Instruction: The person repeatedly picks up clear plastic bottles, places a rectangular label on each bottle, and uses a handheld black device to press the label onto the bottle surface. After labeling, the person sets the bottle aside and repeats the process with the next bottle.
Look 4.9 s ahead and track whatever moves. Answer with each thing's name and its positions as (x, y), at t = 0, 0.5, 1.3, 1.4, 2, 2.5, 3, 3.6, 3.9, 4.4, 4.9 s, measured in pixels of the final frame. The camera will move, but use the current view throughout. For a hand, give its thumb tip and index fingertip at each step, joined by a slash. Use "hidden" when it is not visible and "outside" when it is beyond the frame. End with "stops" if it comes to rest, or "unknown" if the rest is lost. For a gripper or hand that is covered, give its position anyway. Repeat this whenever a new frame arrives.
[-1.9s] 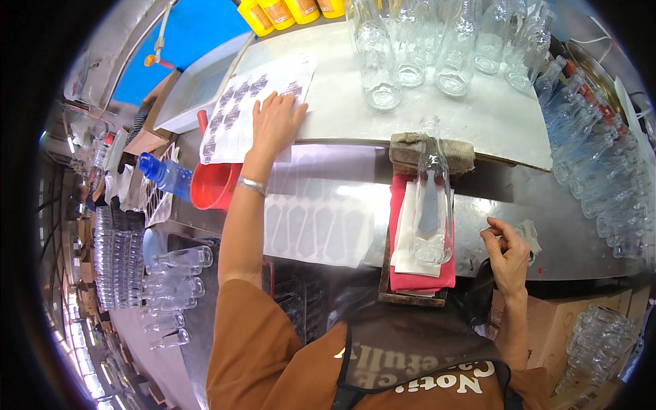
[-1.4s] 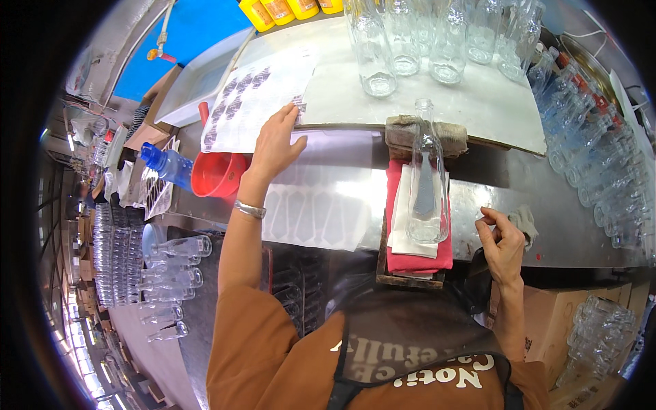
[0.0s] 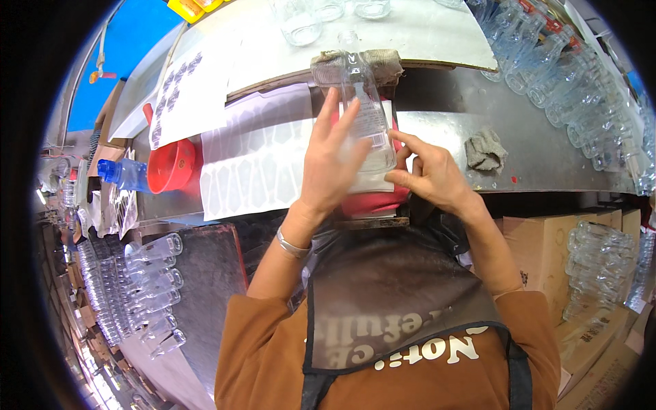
clear bottle: (364, 115) (365, 115) (365, 114) (366, 113) (366, 113) (364, 111) (366, 117) (366, 113) (364, 116) (361, 100) (365, 106)
black squeegee card: (412, 176) (413, 176) (409, 177) (410, 178) (403, 124) (382, 105) (354, 84) (395, 99) (405, 94) (345, 139) (361, 154)
left hand: (367, 141)/(358, 101) (360, 131)/(360, 93) (367, 134)/(366, 99) (367, 134)/(365, 99) (367, 135)/(366, 100) (370, 171)/(337, 112) (373, 173)/(316, 116) (359, 178)/(319, 119) (354, 177)/(319, 119) (372, 175)/(319, 122) (332, 160)/(293, 113)
right hand: (392, 173)/(394, 133) (383, 126)/(382, 114) (379, 132)/(381, 116) (379, 132)/(380, 117) (410, 110)/(407, 97) (387, 169)/(369, 162) (360, 97)/(350, 86) (400, 119)/(394, 102) (408, 102)/(405, 87) (358, 119)/(350, 107) (391, 139)/(379, 127)

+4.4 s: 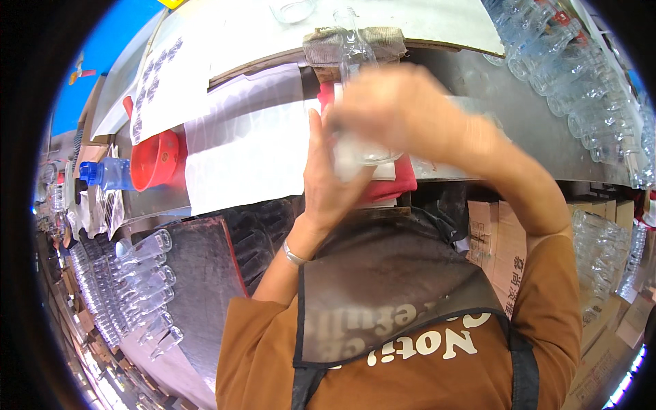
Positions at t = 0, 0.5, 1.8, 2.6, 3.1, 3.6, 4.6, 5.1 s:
clear bottle: (361, 82) (365, 89) (158, 274) hidden hidden hidden hidden hidden
black squeegee card: (343, 125) (361, 141) (372, 117) (476, 12) outside (413, 86) (435, 193) (438, 193)
clear bottle: hidden hidden hidden outside outside (360, 94) (364, 99) (364, 99)
left hand: (369, 162)/(313, 106) (327, 146)/(283, 96) (134, 271)/(130, 276) (111, 230)/(93, 246) (315, 91)/(291, 50) (364, 103)/(333, 71) (296, 190)/(291, 183) (267, 168)/(264, 167)
right hand: (358, 103)/(349, 90) (393, 126)/(382, 113) (381, 112)/(375, 99) outside unknown

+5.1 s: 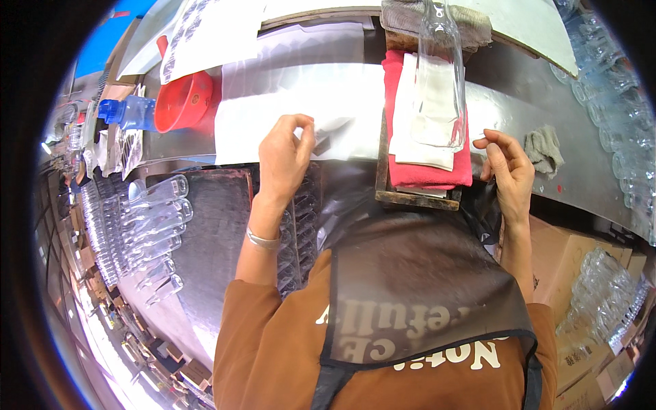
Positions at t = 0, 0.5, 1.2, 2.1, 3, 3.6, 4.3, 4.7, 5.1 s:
black squeegee card: (486, 195) (489, 213) hidden hidden hidden hidden hidden hidden hidden
translucent white cover sheet: (297, 123) (296, 122) (286, 131) (269, 87) (285, 88) (276, 87) stops
left hand: (310, 128)/(307, 126) (310, 120)/(306, 120) (327, 136)/(323, 136) (347, 55)/(341, 52) (243, 110)/(231, 98) (230, 108)/(226, 102) (223, 108)/(220, 99) (227, 108)/(228, 101) (202, 99)/(211, 96)
right hand: (490, 145)/(484, 132) (487, 162)/(477, 141) (350, 181)/(350, 160) (343, 214)/(338, 187) (358, 209)/(349, 177) (357, 208)/(349, 177) unknown

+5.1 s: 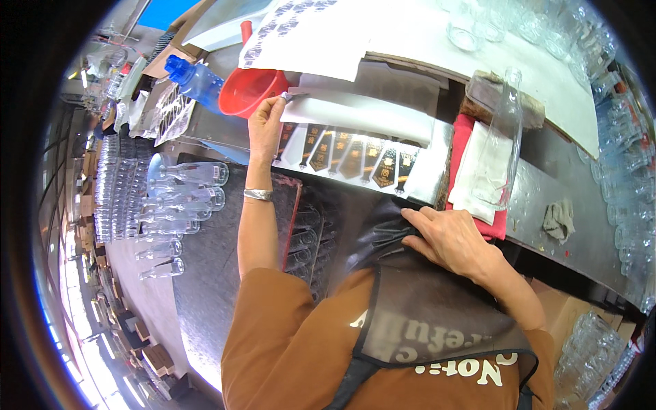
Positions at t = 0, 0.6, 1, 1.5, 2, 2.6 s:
black squeegee card: hidden hidden hidden hidden (526, 255) (505, 226)
black tie-shaped label: (297, 96) (252, 89) (257, 102) (252, 66) (515, 170) (501, 153)
left hand: (280, 98)/(286, 98) (239, 75)/(242, 82) (255, 91)/(248, 94) (244, 61)/(241, 63) (515, 134)/(508, 131) (501, 144)/(504, 113)
right hand: (410, 241)/(410, 214) (410, 240)/(412, 215) (410, 244)/(410, 215) (449, 252)/(453, 225) (524, 214)/(536, 185) (503, 174)/(497, 157)

